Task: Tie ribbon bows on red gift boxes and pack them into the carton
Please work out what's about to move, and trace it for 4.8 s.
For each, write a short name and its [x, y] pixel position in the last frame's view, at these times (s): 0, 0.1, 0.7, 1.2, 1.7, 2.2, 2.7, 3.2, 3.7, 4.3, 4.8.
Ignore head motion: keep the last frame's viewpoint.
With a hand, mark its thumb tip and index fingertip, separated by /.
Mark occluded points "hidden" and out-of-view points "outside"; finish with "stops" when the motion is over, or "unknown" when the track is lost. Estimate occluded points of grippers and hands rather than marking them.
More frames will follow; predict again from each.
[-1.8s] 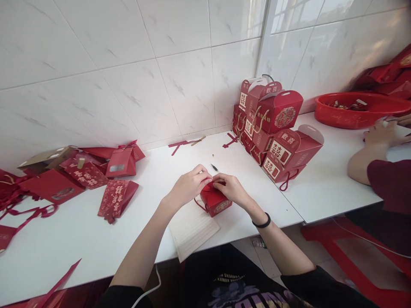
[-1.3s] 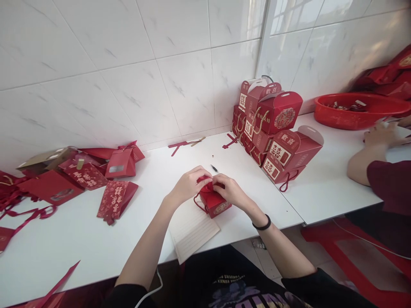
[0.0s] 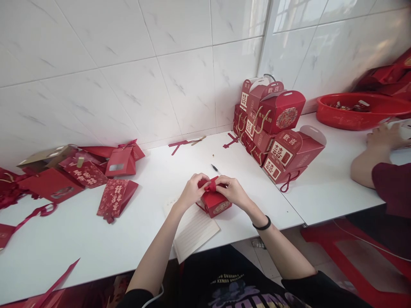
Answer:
left hand: [209, 182]/[210, 182] [208, 184]/[211, 184] [208, 191]/[211, 190] [212, 186]/[216, 190] [208, 183]/[214, 192] [204, 182]/[212, 179] [204, 182]/[213, 179] [203, 183]/[211, 186] [202, 190]/[205, 192] [207, 194]/[209, 196] [202, 196]/[204, 199]
right hand: [215, 186]/[210, 189] [214, 186]/[210, 188] [215, 186]/[214, 187] [214, 184]/[215, 185] [220, 188]/[218, 189] [218, 185]/[216, 190] [216, 188]/[214, 189] [220, 186]/[216, 189] [229, 184]/[223, 185] [218, 187]/[225, 194] [222, 184]/[227, 191]

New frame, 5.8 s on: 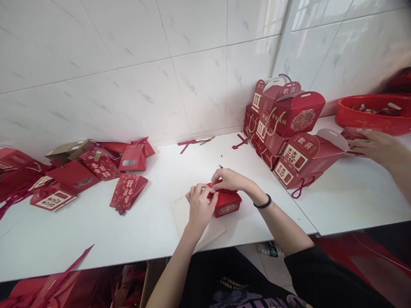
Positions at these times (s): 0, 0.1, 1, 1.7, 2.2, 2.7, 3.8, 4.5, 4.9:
left hand: [215, 193]/[214, 195] [215, 194]/[215, 196] [221, 195]/[222, 195] [221, 195]/[222, 196] [219, 195]/[217, 191] [212, 193]/[210, 202] [210, 194]/[207, 205] [217, 196]/[216, 191] [220, 190]/[221, 185]
right hand: [213, 186]/[213, 190] [215, 187]/[214, 191] [235, 175]/[236, 186] [227, 175]/[226, 171] [236, 182]/[243, 193] [231, 189]/[240, 197] [238, 188]/[247, 196] [241, 207]/[245, 220] [248, 204]/[246, 212]

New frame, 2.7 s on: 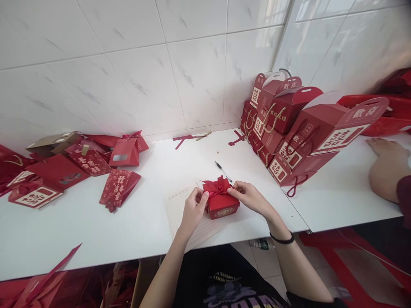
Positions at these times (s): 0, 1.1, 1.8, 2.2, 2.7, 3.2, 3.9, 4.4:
left hand: [207, 191]/[205, 200] [206, 192]/[202, 203] [213, 194]/[212, 190] [216, 188]/[217, 183] [216, 184]/[226, 185] [223, 193]/[225, 192] stops
right hand: [227, 188]/[235, 196] [234, 186]/[243, 195] [236, 206]/[241, 219] [244, 203]/[241, 211] [242, 197]/[246, 207] [217, 214]/[214, 211] [216, 209]/[215, 217] [215, 216]/[216, 224]

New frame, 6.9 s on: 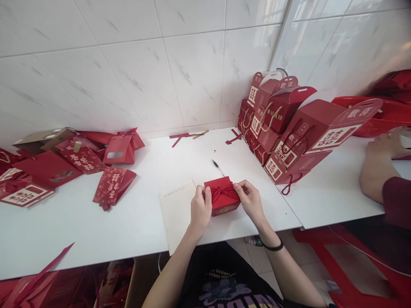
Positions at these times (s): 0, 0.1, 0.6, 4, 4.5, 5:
lined paper notepad: [182, 217] [182, 217] [182, 217] [182, 217] [211, 210] [223, 200]
black and clear pen: [219, 169] [219, 169] [219, 169] [220, 174] [219, 166] [228, 159]
left hand: [208, 187]/[207, 197] [208, 187]/[207, 197] [206, 189]/[207, 199] [129, 272]/[125, 243] [228, 224]/[222, 204] [242, 204]/[234, 194]
right hand: [235, 183]/[236, 192] [235, 183]/[236, 192] [236, 182]/[239, 191] [227, 185]/[227, 186] [219, 167]/[214, 165] [220, 159]/[226, 163]

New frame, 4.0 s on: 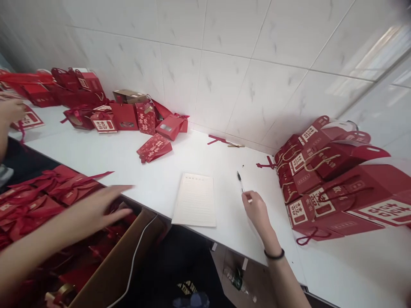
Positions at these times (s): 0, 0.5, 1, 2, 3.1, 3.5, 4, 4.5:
lined paper notepad: [195, 200] [220, 208] [234, 206] [232, 194] stops
black and clear pen: [241, 184] [242, 177] [255, 175] [254, 186] [255, 188] [265, 185] [254, 186] [255, 189]
left hand: [145, 210]/[150, 189] [229, 229]/[231, 210] [249, 221]/[245, 209] [250, 218]/[246, 210] [249, 218]/[246, 210] [249, 221]/[247, 210] [196, 175]/[199, 167] [142, 149]/[133, 146]
right hand: [243, 196]/[243, 198] [243, 178]/[239, 174] [249, 172]/[251, 178] [240, 180]/[246, 186] [240, 182]/[247, 186] [254, 170]/[253, 177] [250, 180]/[253, 174] [257, 178]/[258, 172]

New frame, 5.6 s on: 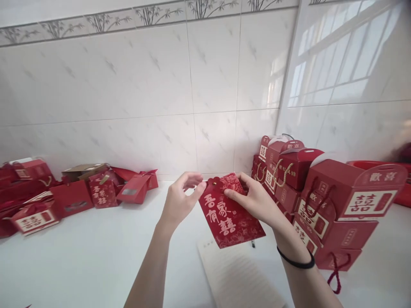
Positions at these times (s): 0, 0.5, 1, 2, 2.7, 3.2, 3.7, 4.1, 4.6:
red floral gift pouch with gold characters: [231, 212] [220, 223] [213, 259] hidden [229, 258] [230, 262] [232, 269] [236, 269] [231, 260]
left hand: [206, 183]/[203, 179] [198, 195]/[197, 195] [200, 198]/[206, 205] unknown
right hand: [225, 190]/[224, 185] [218, 206]/[223, 204] [214, 218]/[215, 195] unknown

